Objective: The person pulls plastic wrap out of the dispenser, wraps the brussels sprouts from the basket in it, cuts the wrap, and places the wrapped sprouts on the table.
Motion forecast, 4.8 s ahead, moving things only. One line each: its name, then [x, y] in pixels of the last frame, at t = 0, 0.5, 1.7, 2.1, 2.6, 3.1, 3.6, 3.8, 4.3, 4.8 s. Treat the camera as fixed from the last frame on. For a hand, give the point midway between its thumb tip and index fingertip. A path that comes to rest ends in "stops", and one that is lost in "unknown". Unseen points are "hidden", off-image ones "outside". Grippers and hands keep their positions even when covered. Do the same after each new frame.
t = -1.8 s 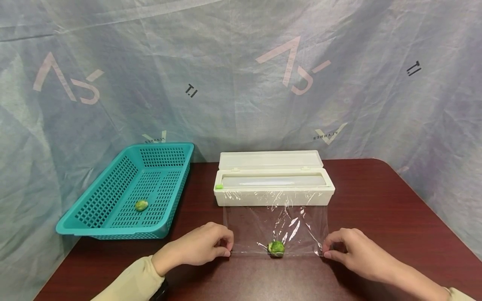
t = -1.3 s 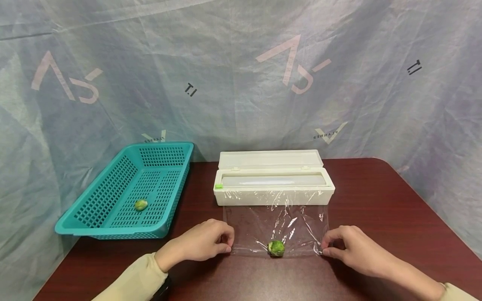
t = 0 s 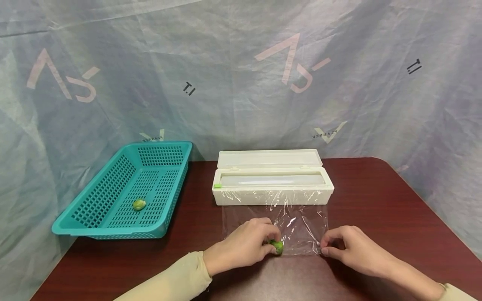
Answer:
green brussels sprout: [277, 247] [277, 246] [274, 243] [275, 242] [275, 241] [274, 239] [273, 237] [273, 235] [274, 231] [271, 226]
clear plastic wrap sheet: [280, 227] [281, 226] [278, 223] [276, 223] [276, 222] [275, 220] [274, 218] [274, 217] [274, 214] [272, 211]
left hand: [277, 250] [277, 246] [273, 237] [273, 245] [275, 243] [275, 240] [275, 240] [275, 238] [274, 232] [272, 230]
right hand: [324, 253] [301, 253] [280, 245] [280, 244] [279, 242] [277, 240] [276, 237] [276, 236] [275, 233] [274, 229]

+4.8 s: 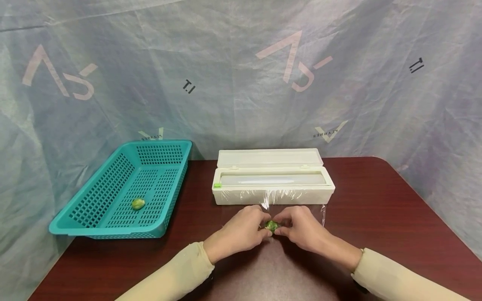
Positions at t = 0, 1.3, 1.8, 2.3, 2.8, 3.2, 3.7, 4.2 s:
green brussels sprout: [271, 226] [271, 218] stops
left hand: [272, 230] [273, 218] [271, 215] [268, 218] stops
right hand: [274, 229] [274, 220] [273, 218] stops

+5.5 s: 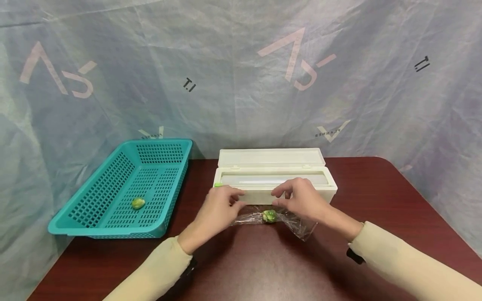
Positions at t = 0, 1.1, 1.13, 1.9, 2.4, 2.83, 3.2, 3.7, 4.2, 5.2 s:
green slide cutter tab: [218, 184] [218, 184] [218, 184] [217, 185] [217, 185] [218, 185] [220, 185] [224, 184] [259, 184] [304, 184]
left hand: [246, 199] [223, 183] stops
right hand: [273, 201] [226, 183] [225, 183] [217, 186] [218, 187] [220, 188] [220, 187] [226, 187] [260, 187] [304, 186]

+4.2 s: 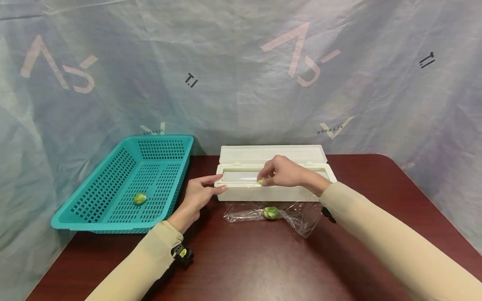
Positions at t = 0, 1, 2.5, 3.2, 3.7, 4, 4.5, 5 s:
green slide cutter tab: [261, 181] [306, 181] [333, 181] stops
left hand: [224, 181] [224, 181] [217, 188] [232, 192] [228, 194] [226, 198] [225, 204] [225, 207]
right hand: [261, 184] [306, 183] [339, 191] [325, 193] [327, 197] [328, 202] [328, 209] [327, 215]

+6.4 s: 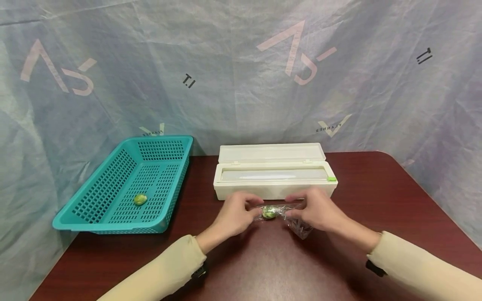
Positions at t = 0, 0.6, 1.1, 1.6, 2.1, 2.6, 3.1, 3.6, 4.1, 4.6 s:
green brussels sprout: [269, 213] [269, 213] [271, 218] [269, 221] [269, 221] [269, 221] [270, 222] [270, 223] [266, 224] [264, 228]
clear plastic wrap sheet: [274, 214] [271, 214] [273, 218] [271, 221] [271, 221] [271, 221] [272, 222] [271, 223] [268, 225] [266, 229]
left hand: [263, 207] [267, 216] [265, 222] [262, 224] [261, 225] [263, 225] [262, 223] [261, 224] [258, 225] [256, 228]
right hand: [286, 209] [276, 214] [280, 223] [278, 223] [277, 226] [277, 224] [278, 225] [278, 228] [275, 231] [273, 236]

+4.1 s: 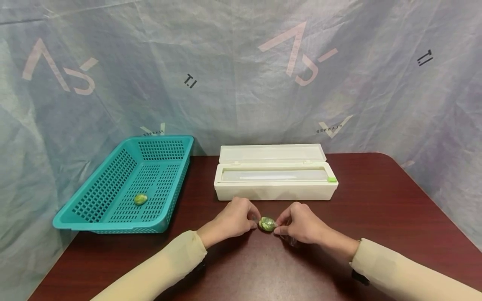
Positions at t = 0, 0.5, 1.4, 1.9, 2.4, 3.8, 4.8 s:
clear plastic wrap sheet: [268, 225] [266, 229] [263, 232] [265, 234] [263, 234] [263, 227] [262, 222]
left hand: [258, 225] [256, 229] [256, 228] [261, 229] [261, 229] [262, 228] [268, 236]
right hand: [275, 232] [273, 236] [269, 238] [278, 235] [275, 237] [265, 239] [266, 228]

